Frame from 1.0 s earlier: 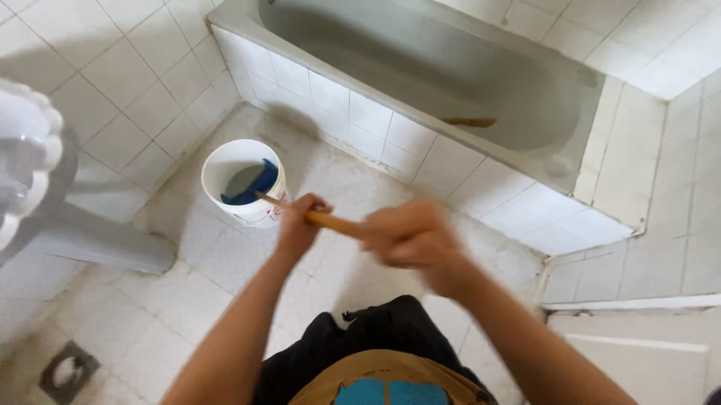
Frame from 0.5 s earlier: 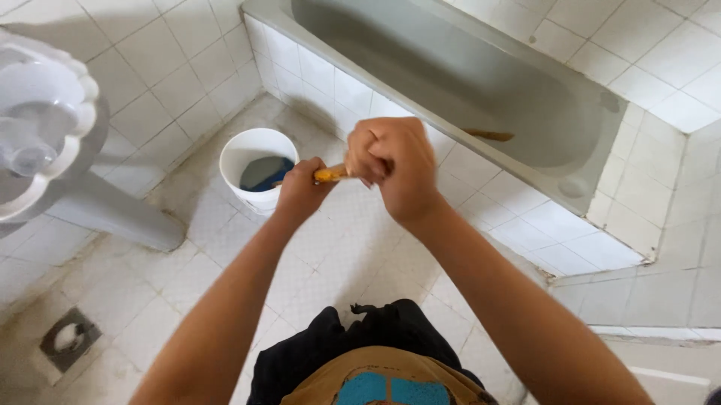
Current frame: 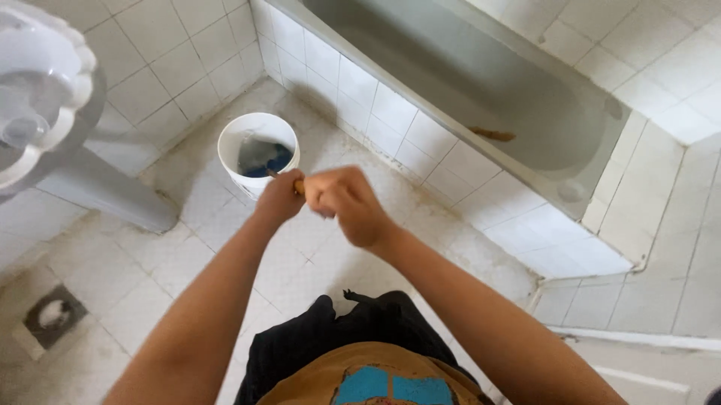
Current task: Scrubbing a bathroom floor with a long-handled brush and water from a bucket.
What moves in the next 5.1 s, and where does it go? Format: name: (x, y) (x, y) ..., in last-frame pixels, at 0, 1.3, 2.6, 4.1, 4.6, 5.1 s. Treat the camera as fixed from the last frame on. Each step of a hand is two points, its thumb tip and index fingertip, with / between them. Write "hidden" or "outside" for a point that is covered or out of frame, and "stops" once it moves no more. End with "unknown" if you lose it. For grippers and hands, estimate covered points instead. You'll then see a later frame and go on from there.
blue scrub brush with long wooden handle: (277, 177) (300, 181) (647, 161) (564, 200) (513, 167) (469, 142)
left hand: (310, 193)/(304, 184) (321, 205)/(312, 200) (563, 176)/(553, 184) (537, 203)/(536, 197) (493, 203)/(491, 190) (474, 176)/(465, 165)
right hand: (329, 198)/(343, 217) (357, 230)/(352, 245) outside outside (644, 190)/(642, 204) (560, 163)/(564, 176)

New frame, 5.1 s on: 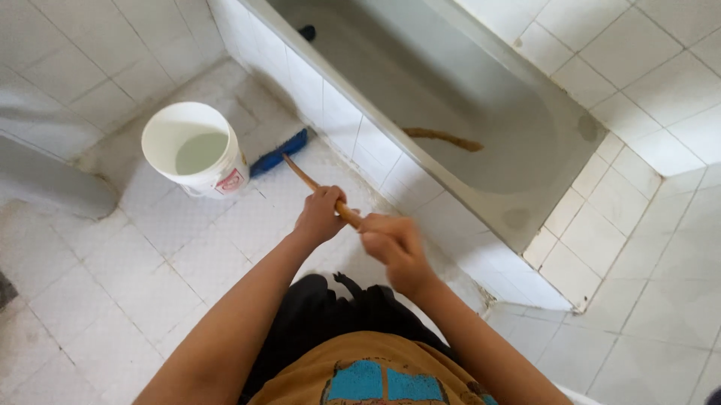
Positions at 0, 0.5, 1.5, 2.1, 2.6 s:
blue scrub brush with long wooden handle: (312, 186) (305, 203) (224, 317) (314, 346) (366, 377)
left hand: (351, 214)/(342, 201) (387, 217)/(368, 214) (271, 275)/(265, 279) (330, 297)/(324, 302) (359, 311)/(357, 326)
right hand: (367, 239)/(380, 252) (505, 143)/(488, 203) (249, 195)/(291, 193) (350, 233)/(375, 219) (435, 290)/(447, 263)

